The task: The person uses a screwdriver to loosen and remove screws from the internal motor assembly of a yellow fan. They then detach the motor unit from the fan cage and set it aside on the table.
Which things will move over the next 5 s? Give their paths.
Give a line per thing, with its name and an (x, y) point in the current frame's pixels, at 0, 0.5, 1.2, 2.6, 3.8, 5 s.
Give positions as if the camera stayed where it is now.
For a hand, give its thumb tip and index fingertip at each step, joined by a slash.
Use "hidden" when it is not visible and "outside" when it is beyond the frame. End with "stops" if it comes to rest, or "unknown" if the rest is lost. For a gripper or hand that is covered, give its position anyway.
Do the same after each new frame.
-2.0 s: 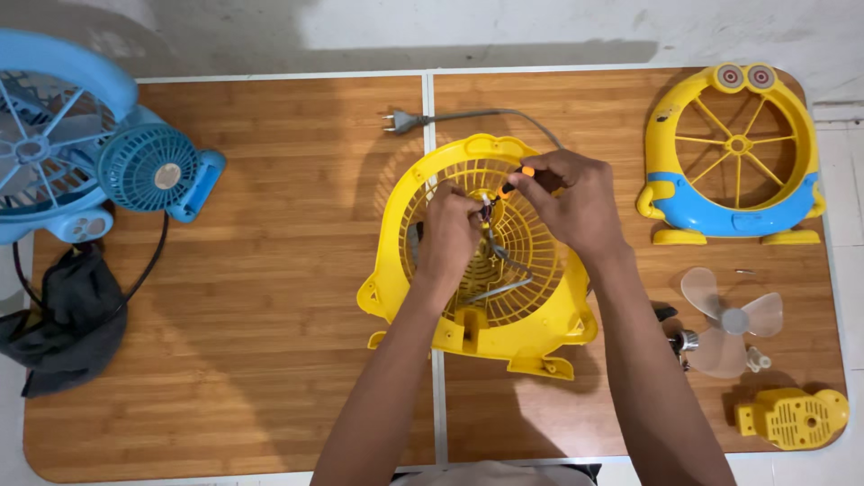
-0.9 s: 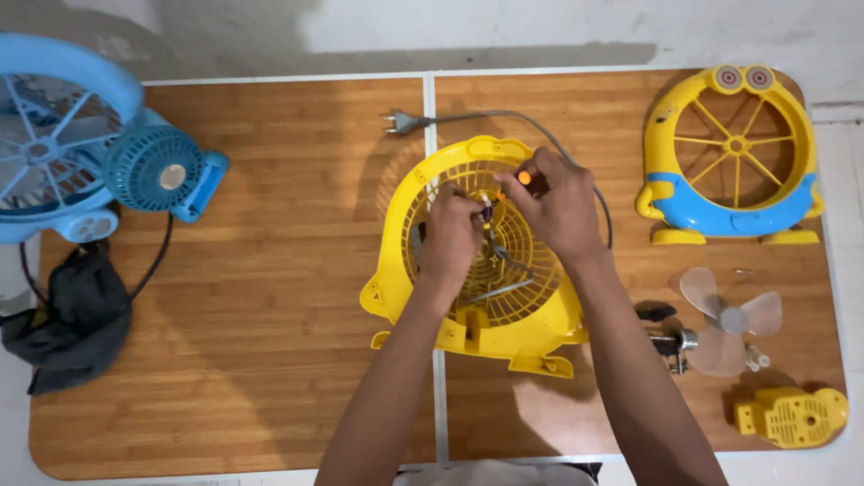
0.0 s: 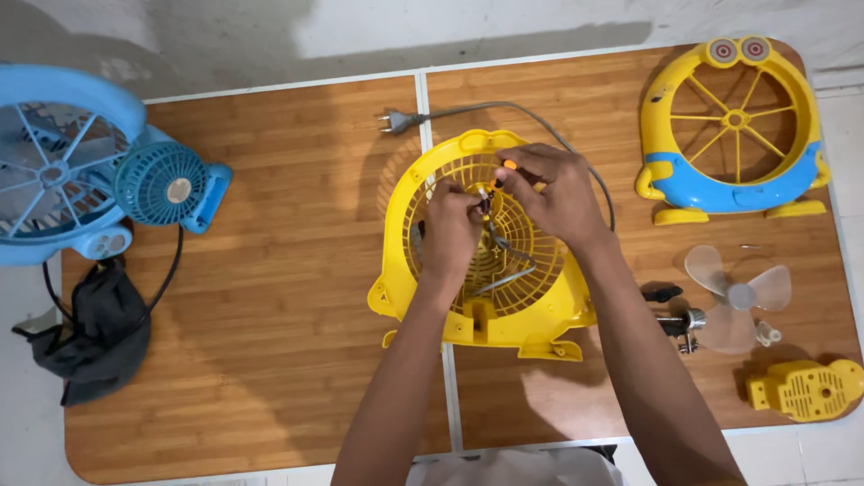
orange and black screwdriver: (504, 175) (508, 173) (508, 178) (497, 223) (503, 219) (500, 216)
yellow rear fan cage with motor: (482, 251) (485, 250) (486, 251) (486, 291) stops
left hand: (473, 211)/(480, 200) (476, 210)/(482, 196) (476, 211)/(483, 199) (474, 248)/(478, 235) stops
right hand: (501, 171)/(501, 155) (496, 176)/(509, 157) (496, 176)/(504, 161) (495, 231)/(491, 201) (494, 223)/(518, 216) (501, 220)/(496, 199)

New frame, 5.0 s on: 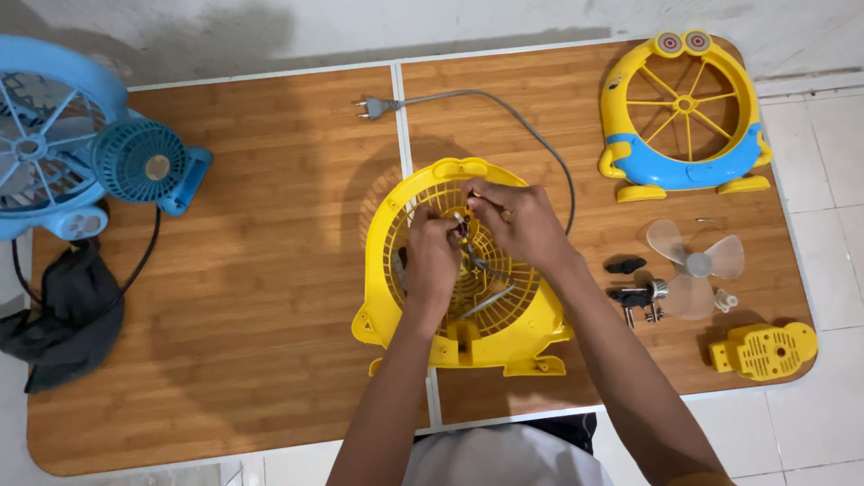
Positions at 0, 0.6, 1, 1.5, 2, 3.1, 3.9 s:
orange and black screwdriver: (473, 200) (477, 199) (483, 198) (510, 212) (549, 246) (739, 326) (719, 357)
left hand: (450, 235)/(458, 221) (451, 234)/(457, 221) (451, 232)/(452, 222) (460, 236)/(456, 223) (512, 253)/(505, 238) (710, 317)/(724, 306) (662, 367)/(655, 352)
right hand: (473, 203)/(469, 184) (469, 202)/(480, 180) (472, 195)/(484, 175) (513, 205)/(520, 191) (562, 241)/(567, 225) (755, 323)/(761, 313) (702, 357)/(716, 350)

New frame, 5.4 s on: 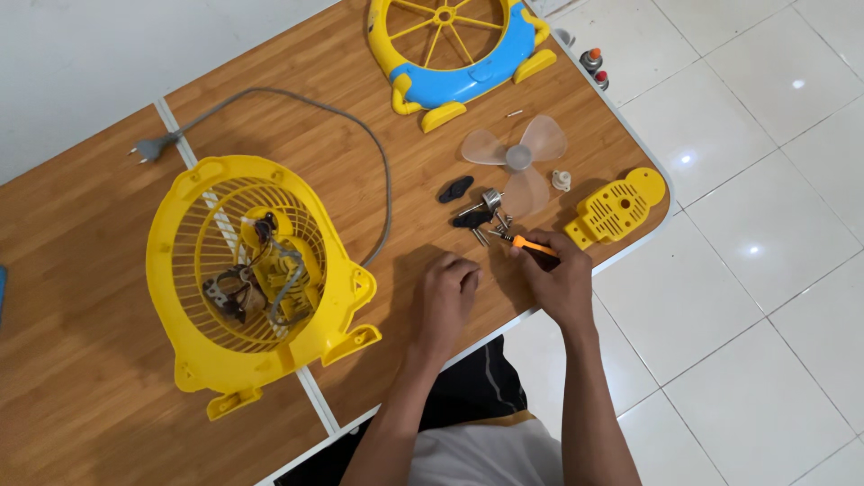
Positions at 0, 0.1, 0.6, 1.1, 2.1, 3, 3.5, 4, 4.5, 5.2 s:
orange and black screwdriver: (531, 248) (530, 247) (509, 243) (447, 277) (264, 273) (228, 219) (243, 214) (250, 221) (252, 217) (247, 201)
yellow rear fan cage with motor: (257, 278) (257, 278) (257, 278) (257, 278) (257, 278) (271, 263) (283, 257) stops
left hand: (478, 271)/(477, 268) (478, 270)/(476, 271) (469, 266)/(469, 256) (366, 312)/(358, 302) (242, 300)/(230, 289) (219, 244)/(208, 237) (227, 240)/(196, 216) (226, 247)/(198, 210) (228, 239)/(191, 212) (221, 243)/(204, 217)
right hand: (513, 250)/(527, 238) (513, 246)/(528, 235) (497, 243)/(503, 243) (421, 278)/(411, 258) (251, 300)/(249, 282) (212, 241)/(218, 238) (232, 236)/(237, 233) (239, 238)/(240, 235) (243, 232)/(244, 232) (245, 213)/(240, 202)

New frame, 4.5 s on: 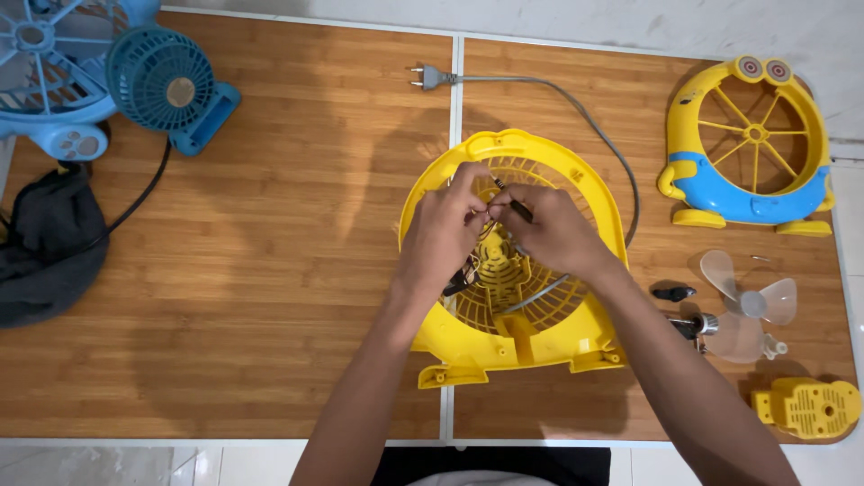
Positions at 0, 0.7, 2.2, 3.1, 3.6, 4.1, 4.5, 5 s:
orange and black screwdriver: (516, 205) (547, 196) (530, 189) (522, 195) (516, 198) (514, 198) (511, 200) (508, 202)
left hand: (487, 213)/(485, 171) (479, 213)/(485, 181) (486, 219)/(489, 188) (468, 191)/(473, 164) (458, 187)/(458, 164) (457, 183)/(453, 165) (446, 186)/(440, 160) (450, 192)/(437, 154)
right hand: (499, 214)/(493, 211) (534, 205)/(538, 192) (520, 205)/(528, 173) (510, 211)/(517, 180) (507, 216)/(511, 184) (505, 216)/(507, 186) (505, 219)/(506, 185) (494, 218)/(499, 189)

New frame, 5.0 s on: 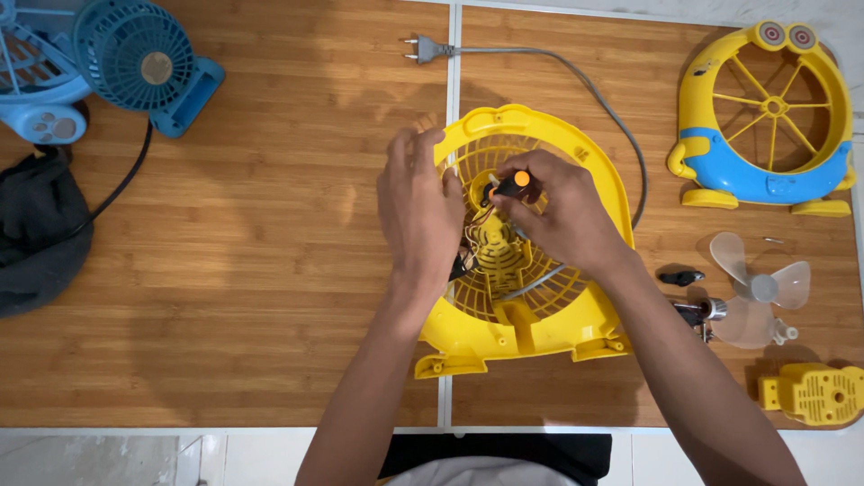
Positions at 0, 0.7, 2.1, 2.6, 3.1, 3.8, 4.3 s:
orange and black screwdriver: (512, 186) (492, 174) (496, 182) (497, 184) (508, 184) (507, 181) (502, 187)
left hand: (450, 176)/(436, 135) (440, 181)/(443, 148) (496, 201)/(487, 173) (501, 210)/(477, 159) (501, 206)/(488, 159) (501, 197)/(506, 163) (497, 213)/(495, 160)
right hand: (497, 204)/(502, 172) (489, 181)/(480, 159) (489, 197)/(495, 167) (491, 195)/(501, 177) (511, 183)/(510, 170) (497, 196)/(511, 172) (503, 198)/(499, 174)

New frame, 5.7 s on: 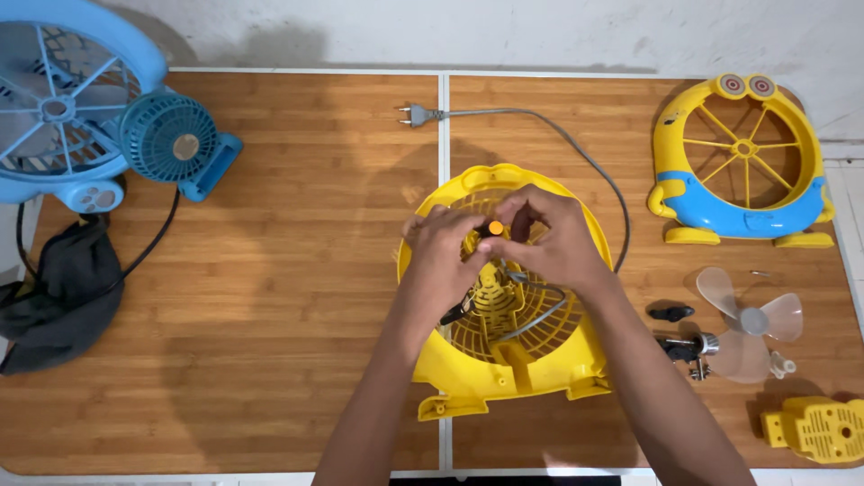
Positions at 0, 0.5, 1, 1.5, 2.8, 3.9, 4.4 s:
right hand: (486, 246)/(505, 224) (487, 241)/(500, 231) (482, 239)/(476, 213) (478, 238)/(487, 224) (478, 235)/(500, 226) stops

